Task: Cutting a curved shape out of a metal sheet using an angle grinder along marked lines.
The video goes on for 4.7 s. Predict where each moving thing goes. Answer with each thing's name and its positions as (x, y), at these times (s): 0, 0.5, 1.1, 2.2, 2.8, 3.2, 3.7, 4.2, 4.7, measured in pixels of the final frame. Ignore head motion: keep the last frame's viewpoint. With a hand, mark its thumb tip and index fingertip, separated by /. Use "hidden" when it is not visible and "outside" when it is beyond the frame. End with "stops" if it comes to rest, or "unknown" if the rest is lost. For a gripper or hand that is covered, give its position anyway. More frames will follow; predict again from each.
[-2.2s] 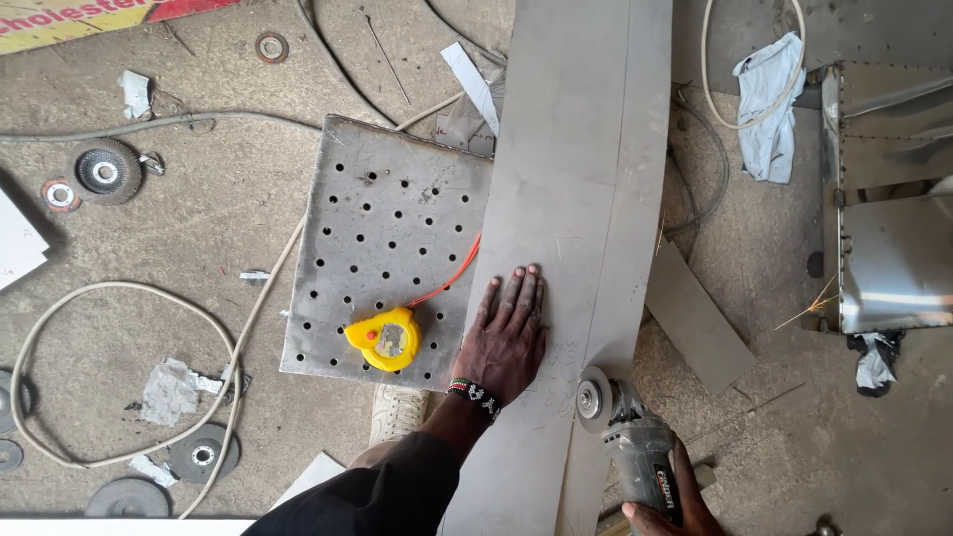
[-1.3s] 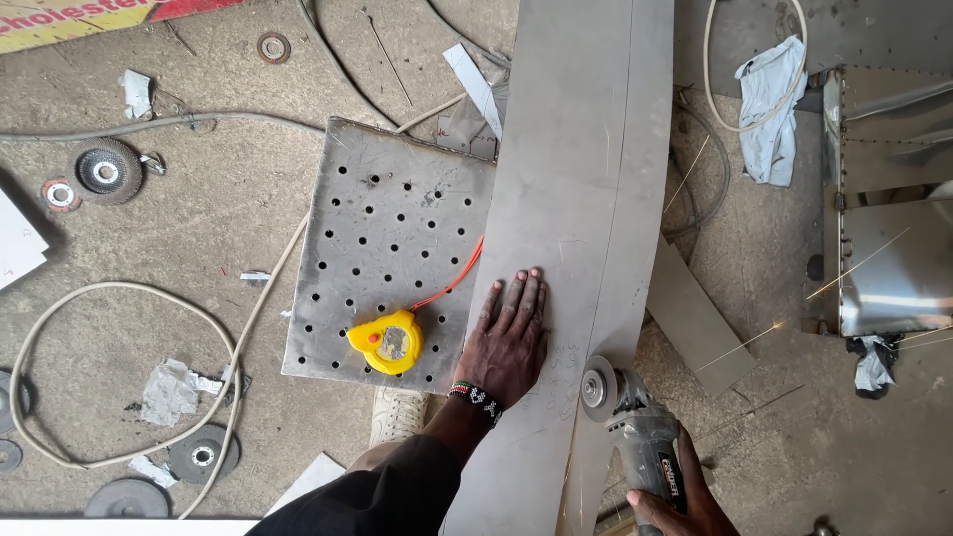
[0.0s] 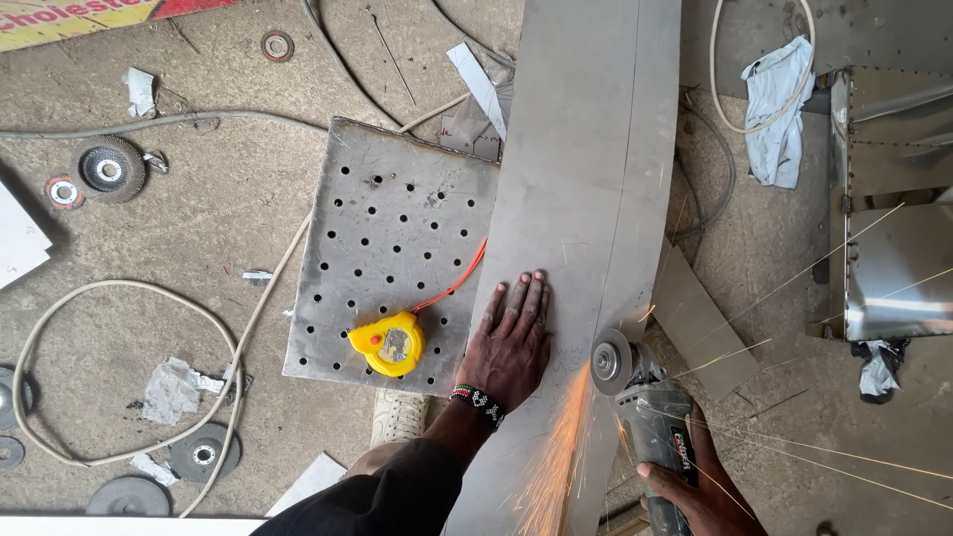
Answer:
long curved metal sheet: (578, 250) (576, 250) (576, 252) (577, 245) (581, 236) (582, 237) (584, 229) stops
left hand: (549, 336)/(547, 285) (549, 336)/(548, 286) (548, 337)/(548, 287) (528, 341)/(546, 288) (507, 327)/(516, 279) stops

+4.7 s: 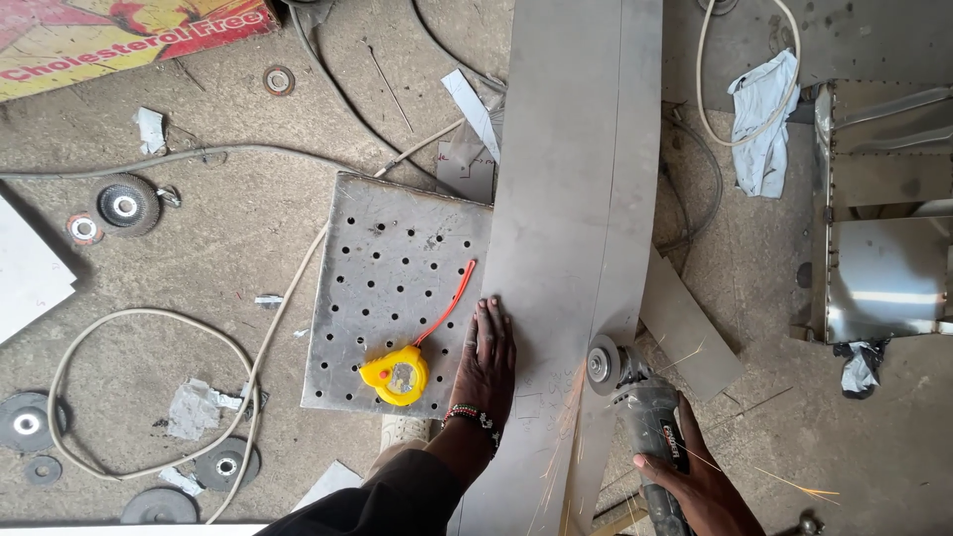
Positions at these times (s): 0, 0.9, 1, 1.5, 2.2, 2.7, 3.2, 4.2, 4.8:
angle grinder: hidden (651, 398) (650, 396) (649, 397) (644, 404) (667, 403) (654, 409) (654, 381) (658, 372)

